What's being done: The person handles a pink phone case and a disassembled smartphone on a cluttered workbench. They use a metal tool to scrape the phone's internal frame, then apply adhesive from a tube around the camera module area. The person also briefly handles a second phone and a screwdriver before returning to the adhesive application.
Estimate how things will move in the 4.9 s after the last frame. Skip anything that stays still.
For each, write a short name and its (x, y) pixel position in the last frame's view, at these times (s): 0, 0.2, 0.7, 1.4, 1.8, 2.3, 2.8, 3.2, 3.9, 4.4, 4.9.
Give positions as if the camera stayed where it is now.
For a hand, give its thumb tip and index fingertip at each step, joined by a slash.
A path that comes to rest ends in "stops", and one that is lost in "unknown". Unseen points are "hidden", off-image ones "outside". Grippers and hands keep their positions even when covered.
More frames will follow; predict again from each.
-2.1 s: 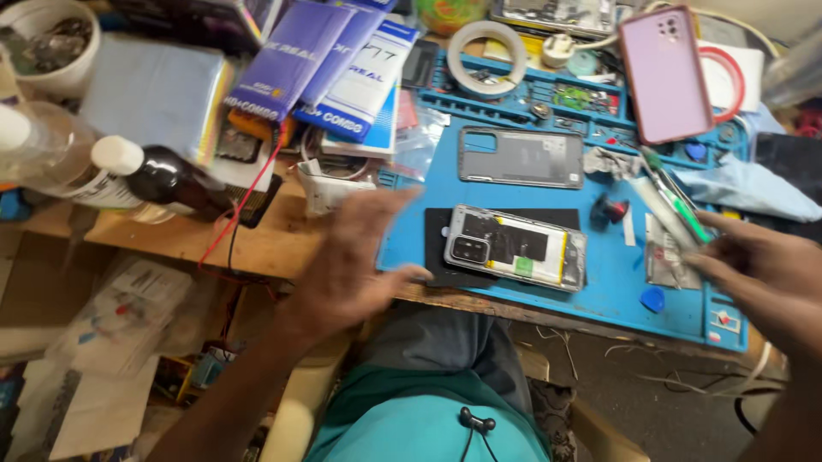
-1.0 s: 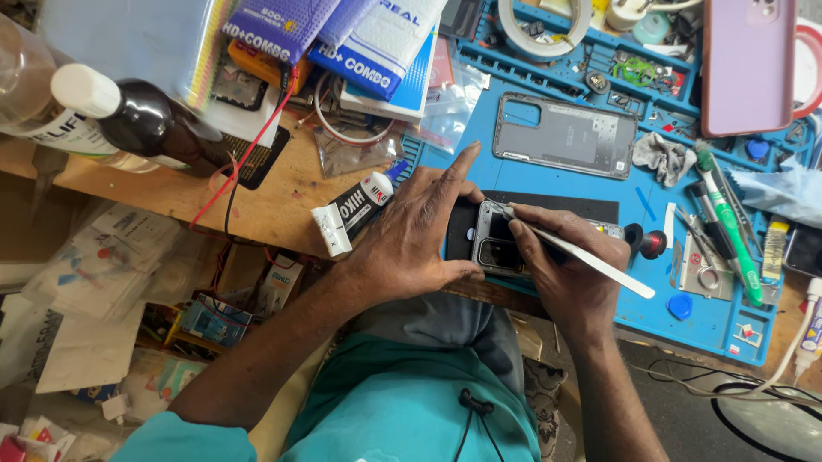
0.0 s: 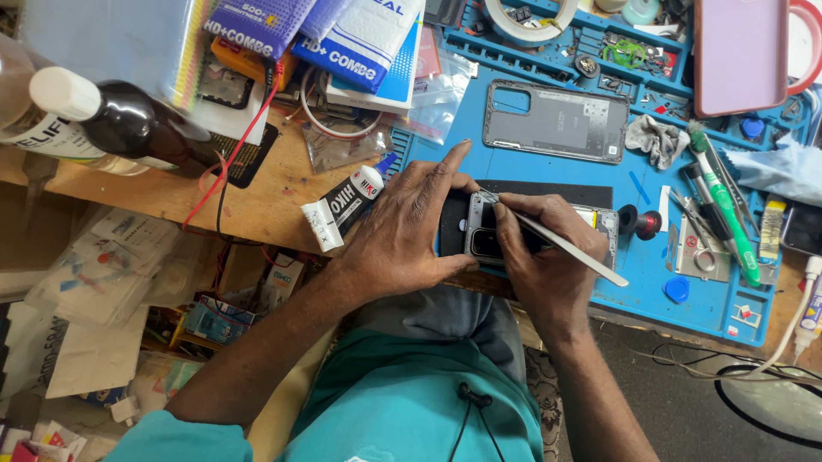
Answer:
metal tweezers: (563, 244) (584, 261) (609, 272) (572, 272) (679, 235) (660, 252) (669, 267) (672, 268) (653, 338) (644, 340) (642, 333)
black screwdriver with red cap: (640, 223) (640, 223) (640, 223) (640, 223) hidden hidden hidden (647, 232) (709, 180) stops
left hand: (470, 268)/(464, 138) (471, 267)/(469, 145) (475, 274)/(477, 193) stops
right hand: (507, 208)/(511, 198) (526, 212)/(532, 201) (542, 220)/(551, 208) (539, 220)/(547, 206) (590, 190)/(593, 173) (615, 215)/(620, 202) (623, 222)/(631, 206) (640, 228)/(654, 212) (626, 299)/(638, 285) (618, 293)/(632, 275) (617, 291)/(625, 273)

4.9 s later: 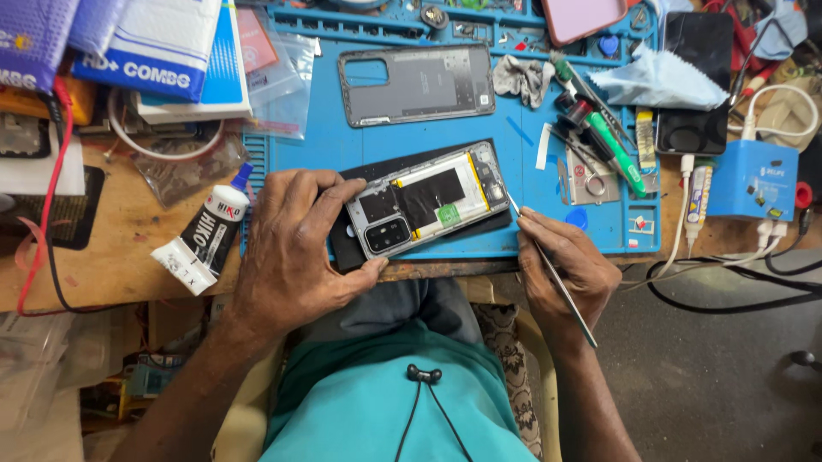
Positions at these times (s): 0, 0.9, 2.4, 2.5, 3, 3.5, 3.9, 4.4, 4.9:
metal tweezers: (552, 271) (551, 277) (557, 215) (544, 219) (584, 149) (570, 149) (576, 186) (586, 266) (585, 254)
right hand: (523, 236)/(525, 218) (523, 226)/(525, 209) (509, 176)/(506, 157) (506, 174)/(502, 156) (499, 145)/(502, 132) (493, 138)/(496, 132) (521, 166)/(524, 165) (519, 221)/(523, 214) (518, 227)/(521, 214)

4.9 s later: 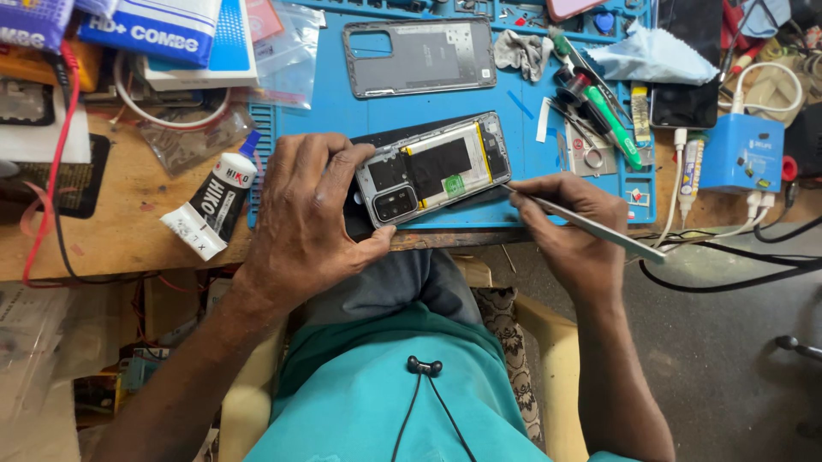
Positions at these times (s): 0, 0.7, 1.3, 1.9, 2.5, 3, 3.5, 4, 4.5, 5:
opened smartphone: (433, 171) (437, 166) (446, 162) (452, 160) (451, 161) (454, 159) (452, 161) (448, 164) (440, 170) (438, 171)
metal tweezers: (584, 223) (551, 192) (510, 201) (488, 203) (481, 233) (476, 230) (497, 213) (473, 225) (583, 211) (558, 205)
left hand: (385, 229)/(367, 150) (391, 226)/(377, 140) (383, 223)/(378, 131) (370, 204)/(382, 127) (385, 174)/(387, 131) (388, 173)/(389, 128) (394, 185)/(388, 131) (386, 185)/(384, 132) (396, 226)/(379, 137) (397, 225)/(380, 142)
right hand: (519, 200)/(522, 187) (481, 185)/(502, 181) (442, 198)/(465, 191) (412, 210)/(432, 205) (402, 219)/(420, 219) (400, 213)/(418, 214) (412, 209)/(428, 210) (414, 215)/(430, 217) (494, 198)/(509, 201) (500, 187)/(517, 191)

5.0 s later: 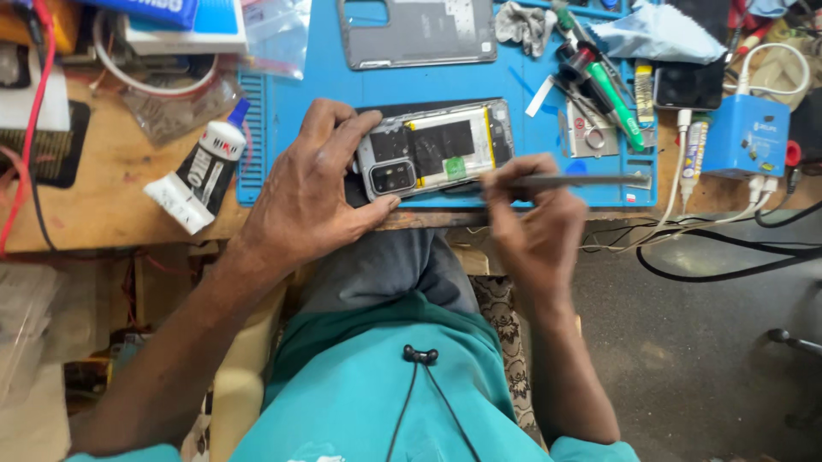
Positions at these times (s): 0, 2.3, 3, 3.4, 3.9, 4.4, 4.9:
opened smartphone: (435, 149) (377, 141) (427, 140) (431, 138) (435, 134) (429, 138) (420, 150)
metal tweezers: (559, 181) hidden (555, 102) stops
green and white toothbrush: (601, 80) hidden (483, 202) (472, 202) (428, 199) (517, 186) (550, 196)
left hand: (392, 204)/(374, 115) (274, 122)/(291, 61) (356, 210)/(351, 124) (359, 207)/(354, 119) (361, 206)/(354, 120) (391, 198)/(387, 111) (378, 202)/(403, 142)
right hand: (498, 165)/(517, 168) (636, 105)/(650, 89) (498, 208)/(472, 195) (490, 217)/(458, 201) (482, 213)/(442, 198) (546, 199)/(528, 183) (572, 216)/(560, 192)

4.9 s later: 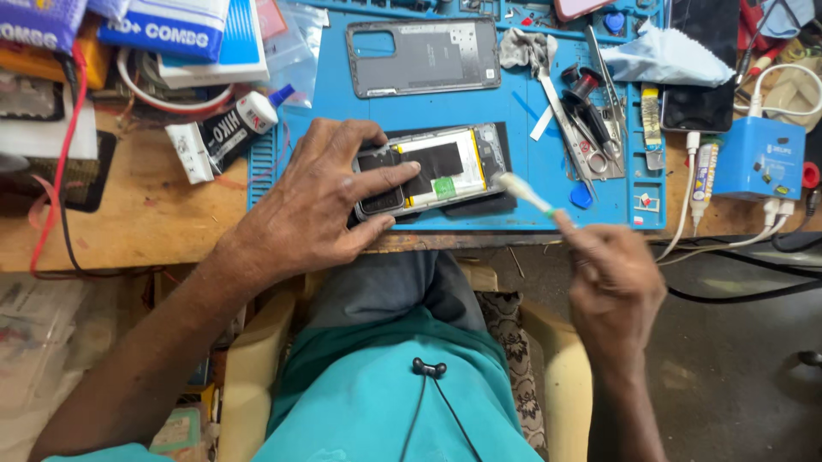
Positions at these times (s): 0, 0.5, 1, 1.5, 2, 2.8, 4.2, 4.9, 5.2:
metal tweezers: (565, 133) (565, 133) (565, 133) (565, 133) (565, 133) (565, 133) (565, 133) (575, 130) (580, 238)
green and white toothbrush: (559, 218) (549, 221) (538, 205) (539, 152) (543, 132) (389, 148) (450, 235) (588, 120) (588, 120)
left hand: (388, 224)/(412, 166) (385, 223)/(412, 169) (385, 225)/(414, 169) (380, 225)/(408, 185) (377, 223)/(409, 183) (386, 222)/(413, 184) (369, 186)/(385, 155) (302, 201)/(293, 178) (473, 313)/(480, 260)
right hand: (581, 237)/(569, 213) (563, 244)/(552, 212) (552, 215)/(542, 193) (541, 165)/(538, 138) (545, 144)/(536, 127) (425, 149)/(401, 141) (485, 260)/(464, 224) (601, 179)/(610, 141) (561, 273)/(577, 226)

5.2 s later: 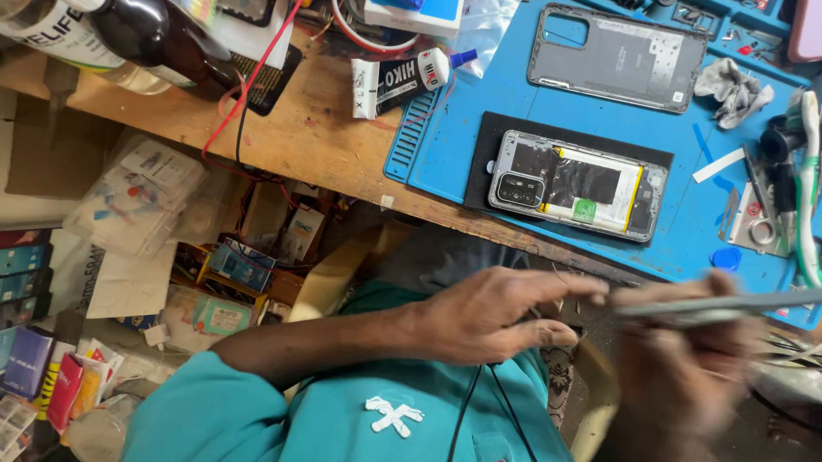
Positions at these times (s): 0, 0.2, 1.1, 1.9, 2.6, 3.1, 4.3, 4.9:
metal tweezers: (719, 305) (633, 299) (621, 173) (612, 193) (609, 184) (711, 204) (741, 203) (741, 203)
black and white HIKO glue tube: (405, 80) (405, 80) (405, 80) (405, 80) (405, 80) (405, 80) (371, 43) (538, 304)
left hand: (568, 334)/(594, 285) (550, 320)/(555, 303) (496, 218)/(497, 78) (498, 219)/(499, 80) (498, 218)/(504, 91) (510, 147)/(511, 120) (396, 151)/(360, 86) (521, 356)/(544, 324)
right hand: (670, 331)/(711, 291) (595, 328)/(631, 297) (550, 147)/(555, 135) (546, 159)/(548, 147) (552, 154)/(552, 142) (666, 165)/(659, 157) (543, 272)/(565, 216) (554, 267)/(577, 221)

